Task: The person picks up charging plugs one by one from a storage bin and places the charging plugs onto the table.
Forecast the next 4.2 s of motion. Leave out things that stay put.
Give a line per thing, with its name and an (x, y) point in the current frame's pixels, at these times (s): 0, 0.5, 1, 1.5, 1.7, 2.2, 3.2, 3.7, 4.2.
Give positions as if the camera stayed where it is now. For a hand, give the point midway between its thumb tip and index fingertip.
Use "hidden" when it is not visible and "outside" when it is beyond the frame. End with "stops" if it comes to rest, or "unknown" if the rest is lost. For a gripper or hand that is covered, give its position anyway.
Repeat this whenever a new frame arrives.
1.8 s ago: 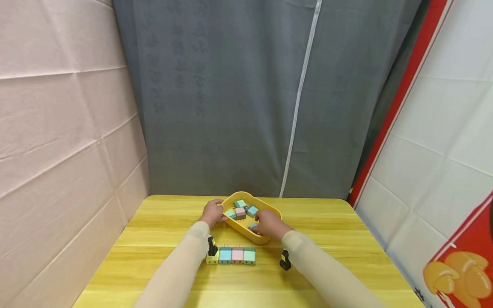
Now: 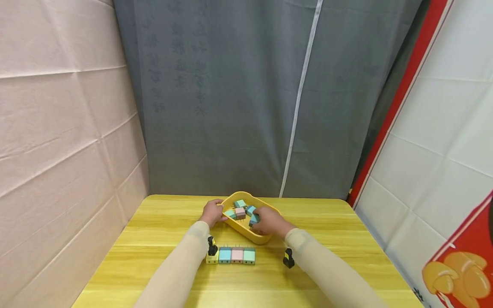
blue charging plug: (254, 220) (260, 221) (265, 230) (266, 238) (265, 240) (263, 248) (261, 254) stops
right hand: (252, 224) (256, 225) (262, 234) (263, 242) (262, 246) (260, 252) (258, 259) (258, 259) (260, 254)

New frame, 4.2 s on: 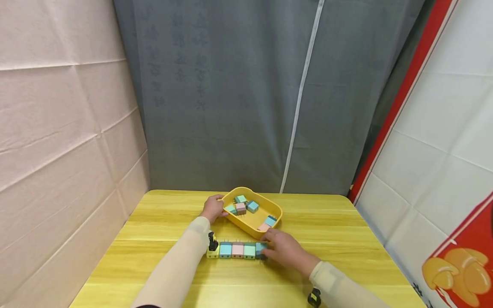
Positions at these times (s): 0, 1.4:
right hand: (261, 250) (269, 223)

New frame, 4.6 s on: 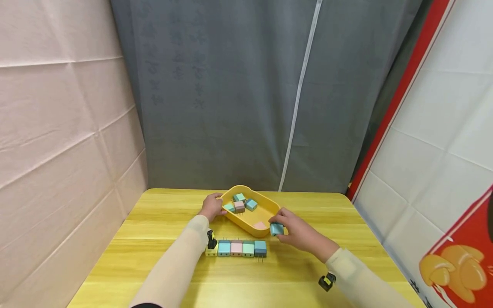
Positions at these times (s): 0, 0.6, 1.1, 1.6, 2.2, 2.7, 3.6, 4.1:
blue charging plug: (277, 229) (277, 233) (276, 240) (273, 245) stops
right hand: (272, 232) (272, 237) (270, 242) (270, 247) (268, 250) (267, 251) (267, 237) (261, 220)

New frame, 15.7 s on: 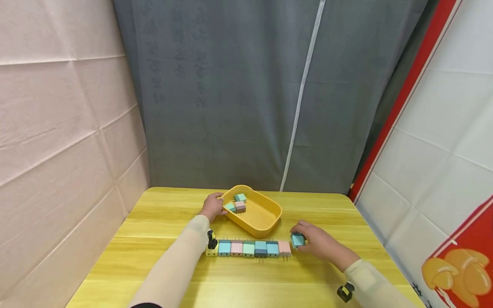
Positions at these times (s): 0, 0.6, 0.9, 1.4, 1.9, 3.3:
blue charging plug: (298, 240) (297, 245) (296, 247) (296, 248) (296, 248) (296, 252)
right hand: (294, 244) (294, 249) (293, 251) (292, 252) (291, 253) (248, 210)

